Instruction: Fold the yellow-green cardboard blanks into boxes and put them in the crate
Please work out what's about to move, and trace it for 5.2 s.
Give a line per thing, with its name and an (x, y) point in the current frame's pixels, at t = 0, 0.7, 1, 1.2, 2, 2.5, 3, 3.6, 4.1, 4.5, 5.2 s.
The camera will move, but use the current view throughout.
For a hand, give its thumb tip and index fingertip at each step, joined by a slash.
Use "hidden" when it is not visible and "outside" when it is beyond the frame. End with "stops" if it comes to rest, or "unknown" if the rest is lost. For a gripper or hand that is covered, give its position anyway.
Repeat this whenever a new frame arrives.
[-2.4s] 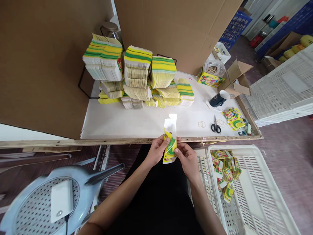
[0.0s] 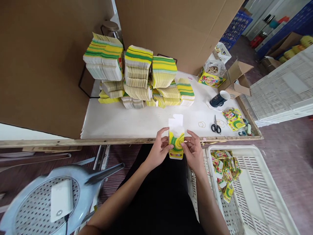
yellow-green cardboard box: (176, 141) (180, 154) (178, 152) (178, 154) hidden hidden hidden hidden hidden hidden hidden
bundle of yellow-green cardboard blanks: (186, 92) (186, 92) (186, 92) (186, 92) (186, 92) (186, 87) (193, 101) (185, 118) (183, 122) (188, 133) (188, 122)
left hand: (175, 145)/(169, 129) (179, 153)/(179, 138) (178, 151)/(179, 138) (178, 152)/(177, 138) (159, 130)/(161, 126) (153, 126)/(156, 123) (152, 128)/(155, 124) (184, 125)/(176, 116) (180, 117)/(182, 117) (187, 129)/(193, 131) (187, 125)/(181, 112)
right hand: (182, 143)/(186, 132) (190, 143)/(186, 136) (182, 146)/(183, 137) (180, 146)/(182, 139) (191, 101)/(199, 97) (183, 95)/(189, 87) (189, 106)/(202, 97) (193, 120)/(191, 126) (200, 124)/(192, 120) (203, 126)/(192, 126) (202, 118)/(200, 121)

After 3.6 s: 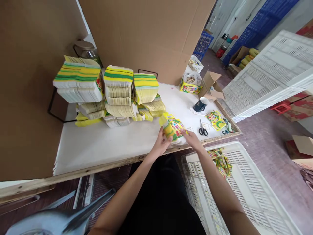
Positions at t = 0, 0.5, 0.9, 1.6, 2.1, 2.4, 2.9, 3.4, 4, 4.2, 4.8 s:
bundle of yellow-green cardboard blanks: (173, 128) (171, 133) (177, 144) (176, 131) (178, 134) stops
black-handled scissors: (202, 129) (202, 129) (202, 129) (202, 129) (204, 129) (213, 128) (195, 141) (185, 150) (184, 145) (185, 145) (186, 142)
left hand: (173, 135)/(164, 126) (167, 129)/(169, 127) (176, 139)/(182, 140) (175, 135)/(167, 122) unknown
right hand: (180, 128)/(179, 134) (186, 132)/(179, 129) (189, 134)/(180, 135) (188, 125)/(187, 127) (203, 130)/(205, 129) (211, 125)/(213, 125) (195, 143)/(195, 143) (189, 147)/(183, 150) (188, 141)/(183, 146) (189, 140)/(185, 146) (192, 140)/(186, 144)

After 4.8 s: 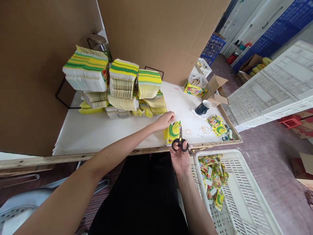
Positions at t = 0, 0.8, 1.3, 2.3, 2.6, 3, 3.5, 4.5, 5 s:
black-handled scissors: (180, 141) hidden hidden (195, 133) stops
yellow-green cardboard box: hidden hidden hidden hidden hidden hidden (176, 131) (167, 147) (157, 162)
left hand: (171, 119)/(172, 120) (170, 125)/(166, 116) unknown
right hand: (187, 140)/(181, 143) (187, 124)/(186, 123) (168, 113)/(169, 114) (178, 139)/(178, 142) (183, 153)/(182, 157) (187, 142)/(189, 145) (180, 134)/(180, 131) (172, 153)/(173, 152) (166, 159)/(168, 151)

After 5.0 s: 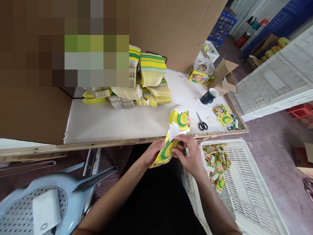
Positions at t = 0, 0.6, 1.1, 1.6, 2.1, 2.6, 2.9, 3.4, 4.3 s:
yellow-green cardboard box: (165, 149) (166, 145) (175, 143) (178, 155) (178, 153) (183, 157) (224, 148) hidden hidden
yellow-green cardboard box: hidden hidden hidden hidden hidden hidden hidden (184, 120) (171, 136)
left hand: (167, 142)/(178, 143) (170, 142)/(176, 137) (173, 143)/(173, 135) (177, 154)/(177, 143) (177, 151)/(179, 139) (184, 154)/(184, 139) (186, 142)/(186, 127) (181, 142)/(185, 130) (168, 139)/(179, 134)
right hand: (174, 147)/(176, 139) (176, 145)/(178, 134) (180, 142)/(180, 144) (185, 146)/(182, 147) (186, 148)/(182, 140) (186, 147)/(185, 141) (213, 143)/(218, 140) (189, 126)/(192, 124) (181, 141)/(182, 139)

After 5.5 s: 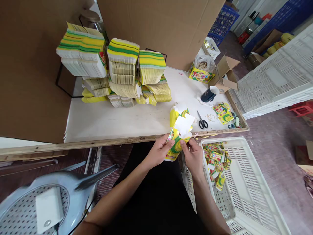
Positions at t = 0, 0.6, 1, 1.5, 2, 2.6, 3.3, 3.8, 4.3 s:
yellow-green cardboard box: (178, 140) (180, 146) (182, 147) (180, 148) (219, 143) hidden hidden hidden hidden
yellow-green cardboard box: hidden hidden hidden hidden hidden (183, 119) (174, 130) (169, 141) (173, 141)
left hand: (176, 140)/(181, 137) (179, 151)/(179, 134) (181, 154)/(178, 130) (180, 150)/(183, 136) (185, 143)/(185, 127) (180, 141)/(181, 127) (173, 133)/(180, 124) (170, 139)/(180, 136) (174, 145)/(181, 138)
right hand: (181, 141)/(180, 143) (188, 145)/(186, 136) (189, 141)/(188, 134) (185, 145)/(186, 138) (211, 140)/(215, 136) (188, 126)/(191, 123) (182, 135)/(183, 131) (175, 140)/(179, 128) (177, 141)/(181, 138)

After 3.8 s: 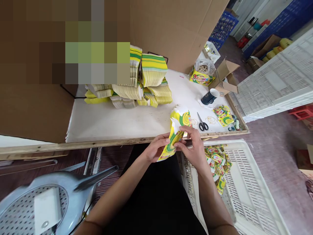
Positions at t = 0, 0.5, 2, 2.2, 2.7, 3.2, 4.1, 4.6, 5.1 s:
bundle of yellow-green cardboard blanks: (182, 118) (182, 118) (182, 118) (182, 118) (182, 118) (182, 118) (182, 118) (181, 121) (176, 121)
yellow-green cardboard box: (171, 142) (174, 142) (181, 138) (182, 143) (183, 150) (181, 148) (222, 151) hidden hidden
left hand: (171, 140)/(181, 137) (175, 146)/(182, 139) (177, 145)/(173, 126) (178, 148)/(174, 126) (182, 153)/(179, 140) (179, 149)/(180, 136) (187, 142)/(189, 129) (182, 141)/(187, 131) (174, 131)/(176, 120)
right hand: (176, 141)/(180, 130) (178, 142)/(182, 139) (186, 142)/(192, 129) (189, 144)/(190, 130) (191, 142)/(187, 140) (187, 145)/(185, 136) (214, 144)/(220, 141) (188, 128)/(192, 124) (191, 132)/(194, 129)

